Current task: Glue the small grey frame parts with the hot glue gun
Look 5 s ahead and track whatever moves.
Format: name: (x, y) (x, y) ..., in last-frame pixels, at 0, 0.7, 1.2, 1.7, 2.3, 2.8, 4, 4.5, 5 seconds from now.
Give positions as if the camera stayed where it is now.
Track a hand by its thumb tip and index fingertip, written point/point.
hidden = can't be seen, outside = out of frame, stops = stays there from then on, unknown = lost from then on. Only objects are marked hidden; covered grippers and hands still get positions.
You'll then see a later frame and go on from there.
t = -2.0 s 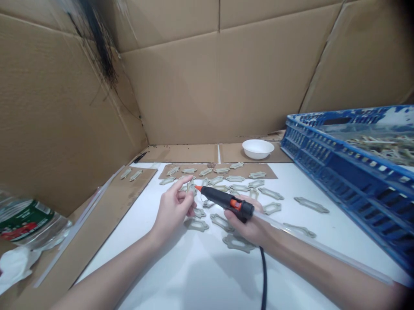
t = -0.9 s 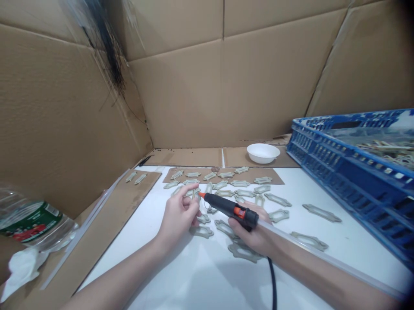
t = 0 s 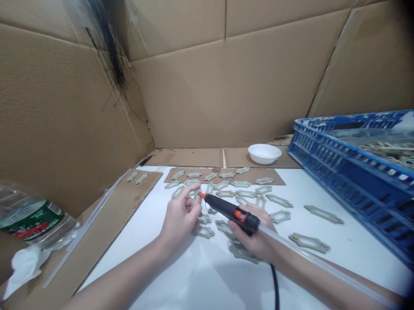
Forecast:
black hot glue gun: (230, 211) (228, 206) (230, 211) (229, 210) (228, 209) (228, 209) (237, 199) (236, 201) (235, 202)
small grey frame part: (197, 195) (197, 192) (183, 182) (194, 190) (195, 194) (195, 195) (153, 180) (142, 183) (125, 187)
left hand: (202, 200)/(202, 188) (199, 197)/(198, 182) (188, 186)/(187, 191) (194, 191)/(191, 194) (197, 193)/(190, 198) (197, 194)/(190, 198) (153, 178)/(152, 179) unknown
right hand: (230, 221)/(239, 227) (230, 214)/(239, 223) (231, 219)/(240, 227) (230, 219)/(239, 225) (230, 219)/(241, 228) (230, 220)/(238, 227) (235, 211)/(241, 219) (235, 212)/(244, 222) (235, 212)/(244, 223)

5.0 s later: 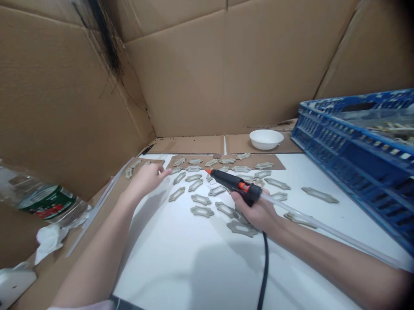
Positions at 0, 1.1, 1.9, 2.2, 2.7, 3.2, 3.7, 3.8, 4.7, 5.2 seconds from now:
black hot glue gun: (234, 183) (230, 190) (230, 193) (230, 192) (229, 193) (228, 190) stops
small grey frame part: (177, 195) (196, 174) (197, 178) (198, 179) (197, 178) (194, 174) (180, 168) (180, 170) (192, 175) (192, 176)
left hand: (171, 171)/(164, 178) (201, 180)/(197, 168) (202, 184)/(199, 171) (202, 185)/(200, 171) (201, 186)/(200, 171) (198, 180)/(195, 167) (185, 170)/(181, 167) (187, 171)/(184, 169) (194, 177)/(190, 174) (195, 178)/(190, 176)
right hand: (233, 191)/(241, 201) (230, 199)/(239, 204) (230, 203)/(241, 208) (230, 202)/(240, 207) (229, 203)/(238, 208) (228, 198)/(238, 202) (228, 205)/(239, 210) (228, 203)/(240, 209) (227, 200)/(239, 207) (227, 199)/(238, 206)

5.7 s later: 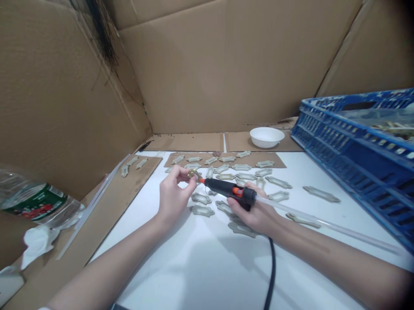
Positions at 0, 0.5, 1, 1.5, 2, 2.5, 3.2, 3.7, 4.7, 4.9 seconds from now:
black hot glue gun: (228, 190) (232, 183) (235, 181) (235, 181) (233, 182) (233, 183) (233, 186) (231, 189) stops
small grey frame part: (193, 175) (186, 169) (185, 167) (158, 163) (132, 172) stops
small grey frame part: (171, 168) (171, 168) (171, 168) (171, 168) (171, 168) (171, 168) (172, 169) (199, 177) (198, 181) (198, 181)
left hand: (194, 178)/(190, 177) (192, 172)/(183, 171) (190, 171)/(183, 168) (160, 163)/(159, 162) (130, 171)/(128, 168) unknown
right hand: (229, 197)/(241, 206) (233, 191)/(239, 200) (235, 190)/(241, 200) (235, 190)/(245, 203) (233, 191)/(242, 202) (234, 192)/(243, 202) (234, 194)/(244, 205) (232, 197)/(244, 205) (230, 200)/(242, 207) (230, 201)/(243, 208)

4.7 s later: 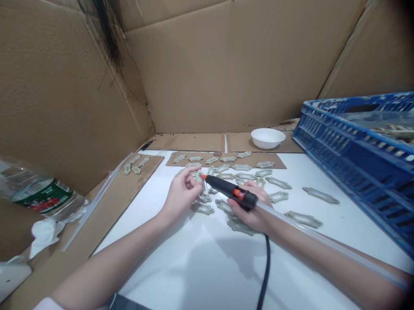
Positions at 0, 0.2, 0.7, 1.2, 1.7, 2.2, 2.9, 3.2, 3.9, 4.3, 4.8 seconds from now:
black hot glue gun: (230, 189) (229, 190) (229, 190) (229, 187) (226, 192) (227, 190) (227, 189) (227, 189) (228, 187) (235, 178) (235, 177)
small grey frame part: (199, 178) (198, 179) (198, 178) (194, 170) (182, 162) (191, 173) (194, 172) (194, 172) (191, 170) (187, 165) (158, 167)
left hand: (200, 185)/(203, 168) (201, 185)/(203, 168) (201, 185)/(202, 168) (197, 175)/(195, 160) (186, 167)/(180, 154) (194, 173)/(191, 162) (195, 175)/(193, 165) (195, 176)/(194, 165) (192, 172)/(190, 161) (190, 170)/(187, 158) (159, 164)/(155, 162)
right hand: (229, 199)/(241, 205) (229, 199)/(241, 206) (229, 200)/(240, 207) (229, 196)/(239, 203) (228, 200)/(240, 207) (229, 197)/(240, 205) (228, 196)/(240, 206) (229, 197)/(240, 207) (229, 195)/(238, 205) (235, 187)/(239, 194) (235, 186)/(236, 192)

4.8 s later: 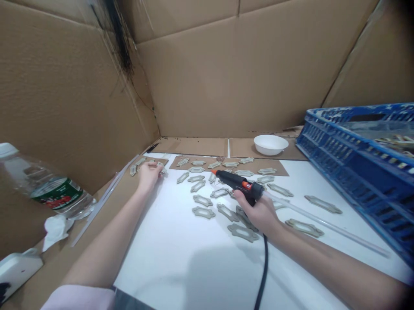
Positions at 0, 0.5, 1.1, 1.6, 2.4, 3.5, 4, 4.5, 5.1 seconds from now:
black hot glue gun: (236, 183) (234, 184) (235, 185) (235, 185) (234, 184) (231, 186) (234, 201) (232, 206) (232, 208)
small grey frame part: (162, 170) (149, 165) stops
small grey frame part: (183, 177) (183, 177) (183, 177) (184, 176) (193, 176) hidden (198, 184) stops
left hand: (164, 166)/(159, 164) (156, 168)/(151, 166) (172, 169)/(173, 169) (183, 179)/(182, 179) (199, 178)/(196, 182) unknown
right hand: (236, 191)/(237, 197) (235, 192)/(239, 200) (236, 192)/(240, 201) (236, 192)/(242, 202) (238, 193)/(243, 202) (229, 198)/(245, 203) (239, 214)/(237, 202) (235, 221)/(234, 205) (234, 219)/(233, 205)

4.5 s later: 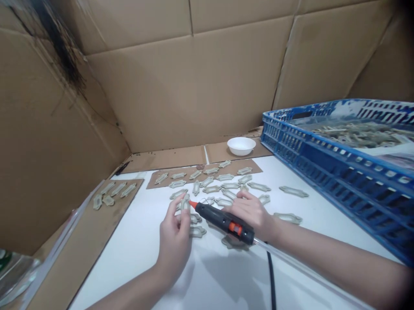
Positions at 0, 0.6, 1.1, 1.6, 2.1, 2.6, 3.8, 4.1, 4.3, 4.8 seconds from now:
black hot glue gun: (222, 220) (223, 223) (222, 225) (221, 225) (217, 223) (219, 216) (219, 210) stops
small grey frame part: (185, 205) (184, 204) (185, 207) (185, 210) (185, 209) (171, 198) (180, 201) stops
left hand: (189, 209)/(187, 198) (188, 207)/(186, 196) (187, 210)/(186, 198) (187, 211)/(187, 199) (186, 211)/(184, 198) (172, 202)/(175, 205) (183, 204)/(176, 213) stops
right hand: (228, 237)/(223, 218) (227, 235)/(223, 219) (226, 238)/(222, 221) (226, 231)/(223, 221) (226, 225)/(222, 220) (224, 228)/(228, 224) (223, 218)/(236, 222) stops

